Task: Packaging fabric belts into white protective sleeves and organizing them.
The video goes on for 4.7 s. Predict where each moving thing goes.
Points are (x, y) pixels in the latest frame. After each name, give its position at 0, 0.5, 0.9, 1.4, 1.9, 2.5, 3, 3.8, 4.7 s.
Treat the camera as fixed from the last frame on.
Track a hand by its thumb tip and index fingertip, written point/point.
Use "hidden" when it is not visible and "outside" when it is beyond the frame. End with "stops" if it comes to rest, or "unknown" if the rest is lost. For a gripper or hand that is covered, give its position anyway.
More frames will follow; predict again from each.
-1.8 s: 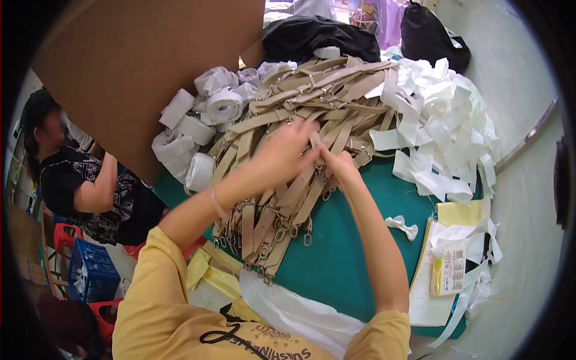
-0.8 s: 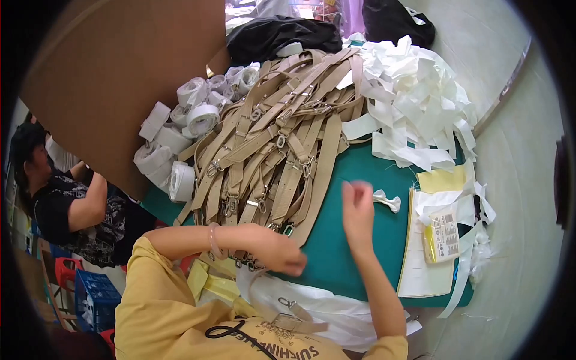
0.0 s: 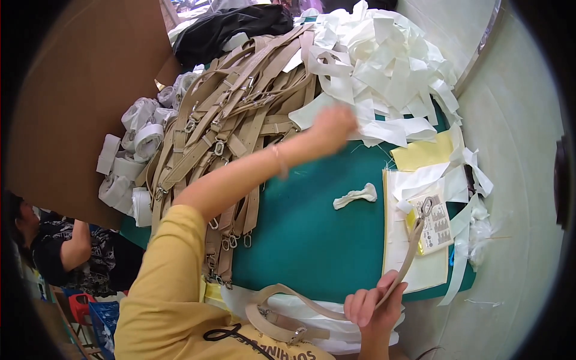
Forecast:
beige fabric belt with metal clasps: (311, 304) (313, 317) (311, 334) (302, 330) (303, 324) (315, 288) (332, 301) outside (318, 347)
white protective sleeve: (317, 110) (338, 103) (346, 224) (263, 115) (352, 171) (352, 171) (352, 171) (352, 171) (353, 209)
small crumpled white cloth: (356, 195) (356, 195) (356, 195) (356, 195) (356, 195) (356, 195) (356, 195) (413, 204) (412, 209)
stack of yellow-backed label sheets: (409, 238) (409, 238) (409, 238) (409, 238) (409, 238) (425, 228) (438, 252) stops
yellow and white plastic packet: (430, 225) (430, 225) (430, 225) (430, 225) (430, 225) (450, 217) (456, 220) stops
left hand: (344, 140)/(343, 135) (305, 134)/(298, 140) (297, 270)/(290, 273) (213, 134)/(219, 137) (381, 191)/(374, 185) (394, 209)/(385, 196) (394, 204)/(378, 198) (400, 209)/(403, 196) (343, 287)/(352, 277)
right hand: (406, 284)/(380, 283) (404, 317)/(366, 320) (405, 331)/(386, 315) (383, 323)/(359, 311) (365, 339)/(340, 327) (435, 245)/(421, 234) (455, 275)/(445, 252) unknown

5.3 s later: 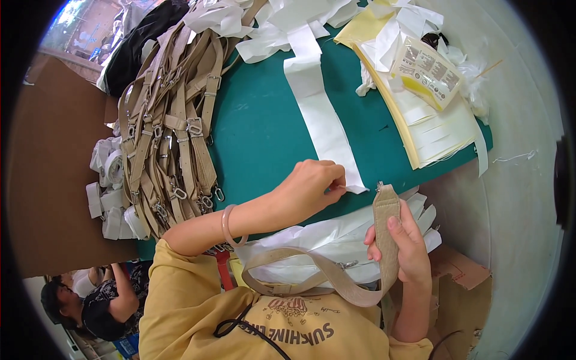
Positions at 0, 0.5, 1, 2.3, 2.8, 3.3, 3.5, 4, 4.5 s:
beige fabric belt with metal clasps: (337, 277) (335, 278) (325, 276) (167, 326) (194, 303) (225, 348) (254, 350) (322, 356) (283, 319)
white protective sleeve: (320, 117) (321, 123) (318, 121) (203, 276) (193, 277) (266, 270) (267, 278) (269, 278) (257, 279)
left hand: (342, 192)/(340, 186) (346, 203)/(338, 197) (339, 202)/(359, 186) (145, 338)/(135, 327) (236, 307)/(210, 264) (234, 269)/(266, 242) (269, 264)/(288, 272) (278, 271)/(274, 275) (259, 257)/(273, 259)
right hand: (394, 212)/(381, 201) (373, 232)/(362, 226) (367, 208)/(360, 218) (207, 337)/(169, 330) outside outside outside outside outside/(284, 340)

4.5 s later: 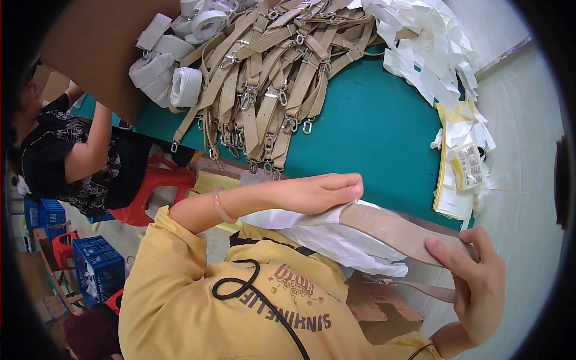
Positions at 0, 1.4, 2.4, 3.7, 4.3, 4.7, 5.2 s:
beige fabric belt with metal clasps: (409, 238) (409, 253) (390, 208) (380, 219) (414, 242) (407, 222) (404, 230)
white protective sleeve: (288, 219) (325, 233) (326, 191) (274, 201) (279, 196) (281, 201) (283, 196)
left hand: (360, 195)/(352, 204) (326, 233)/(361, 216) (330, 201)/(349, 175) (342, 218)/(369, 192) (340, 215)/(372, 188) (355, 221)/(384, 197) (357, 212)/(380, 183)
right hand: (457, 267)/(436, 241) (464, 253)/(450, 232) (403, 233)/(398, 211) (405, 239)/(405, 203) (450, 269)/(446, 246) (434, 259)/(437, 227) (440, 269)/(435, 246)

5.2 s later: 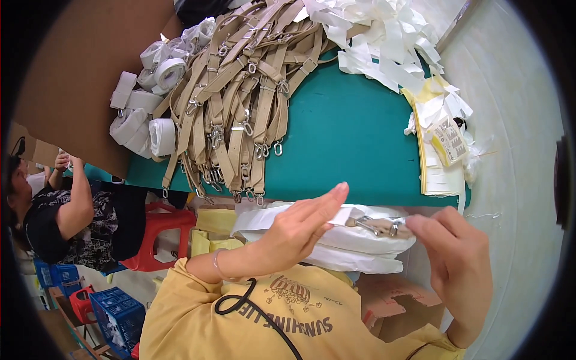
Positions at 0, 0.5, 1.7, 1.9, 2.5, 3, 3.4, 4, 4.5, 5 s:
beige fabric belt with metal clasps: (378, 226) (367, 225) (389, 231) (393, 226) hidden hidden hidden hidden hidden hidden
white protective sleeve: (265, 219) (271, 220) (299, 218) (316, 214) (333, 234) (326, 212) stops
beige fabric belt with metal clasps: hidden hidden hidden hidden (272, 77) (276, 81) (354, 137) (532, 235) (391, 172) (413, 170)
left hand: (330, 219)/(344, 187) (338, 227)/(351, 189) (362, 247)/(379, 212) (368, 242)/(387, 205) (273, 100)/(295, 78) (293, 117)/(300, 107) (365, 284)/(386, 286) (373, 246)/(378, 231) (393, 119)/(430, 147) (395, 191)/(380, 196)
right hand: (427, 254)/(413, 234) (403, 239)/(400, 228) (398, 235)/(396, 225) (410, 233)/(415, 223) (426, 245)/(428, 235) (327, 68)/(317, 100) (314, 69)/(303, 80) (538, 246)/(539, 231) (445, 204)/(400, 206) (479, 111)/(463, 93)

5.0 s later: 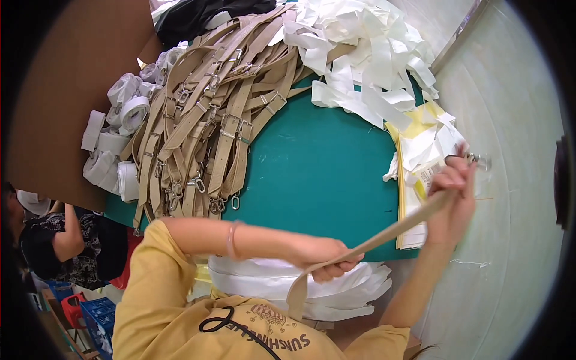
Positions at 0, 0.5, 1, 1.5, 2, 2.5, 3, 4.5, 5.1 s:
beige fabric belt with metal clasps: (378, 240) (400, 298) (409, 260) (402, 291) (364, 312) (337, 292) (346, 293) (346, 288) (352, 277)
white protective sleeve: (383, 103) (379, 74) (350, 102) (335, 127) (338, 125) (349, 151) (353, 154) (352, 159) (356, 146)
left hand: (359, 254)/(340, 259) (396, 118)/(400, 105) (344, 154)/(341, 152) (389, 177)/(387, 171) (306, 185)/(312, 174) (330, 223)/(324, 216) (342, 228)/(343, 217) (340, 222)/(336, 217) (337, 213)/(360, 206)
right hand: (474, 167)/(455, 143) (481, 215)/(471, 208) (437, 230)/(414, 233) (432, 261)/(407, 267) (414, 267)/(387, 261) (344, 251)/(336, 252) (346, 242)/(350, 245) (355, 232)/(352, 238) (366, 207)/(352, 216)

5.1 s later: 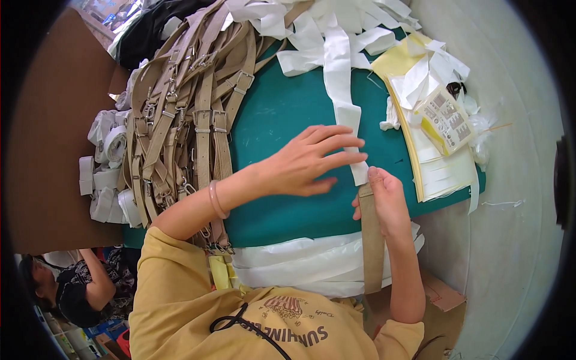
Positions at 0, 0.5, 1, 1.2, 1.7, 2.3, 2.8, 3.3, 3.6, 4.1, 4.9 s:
beige fabric belt with metal clasps: (373, 247) (272, 308) (216, 330) (193, 349) (282, 326) (321, 308) (315, 300) (307, 312) outside outside (294, 309)
white protective sleeve: (342, 99) (266, 162) (216, 256) (204, 264) (242, 206) (244, 213) (243, 213) (241, 214) (231, 226) (229, 278) (290, 280)
left hand: (339, 179)/(361, 165) (246, 304)/(244, 296) (182, 339)/(164, 328) (176, 344)/(163, 325) (229, 309)/(232, 287) (266, 294)/(280, 280) (288, 304)/(295, 275) (272, 288)/(235, 282) (261, 308)/(224, 295) (180, 320)/(173, 311) (269, 300)/(273, 279)
right hand: (371, 164)/(359, 177) (257, 272)/(268, 253) (257, 342)/(225, 337) outside (319, 352)/(321, 345) (349, 314)/(355, 313) (334, 304)/(348, 308) (263, 298)/(269, 278) (260, 312)/(254, 305) outside (336, 308)/(302, 310)

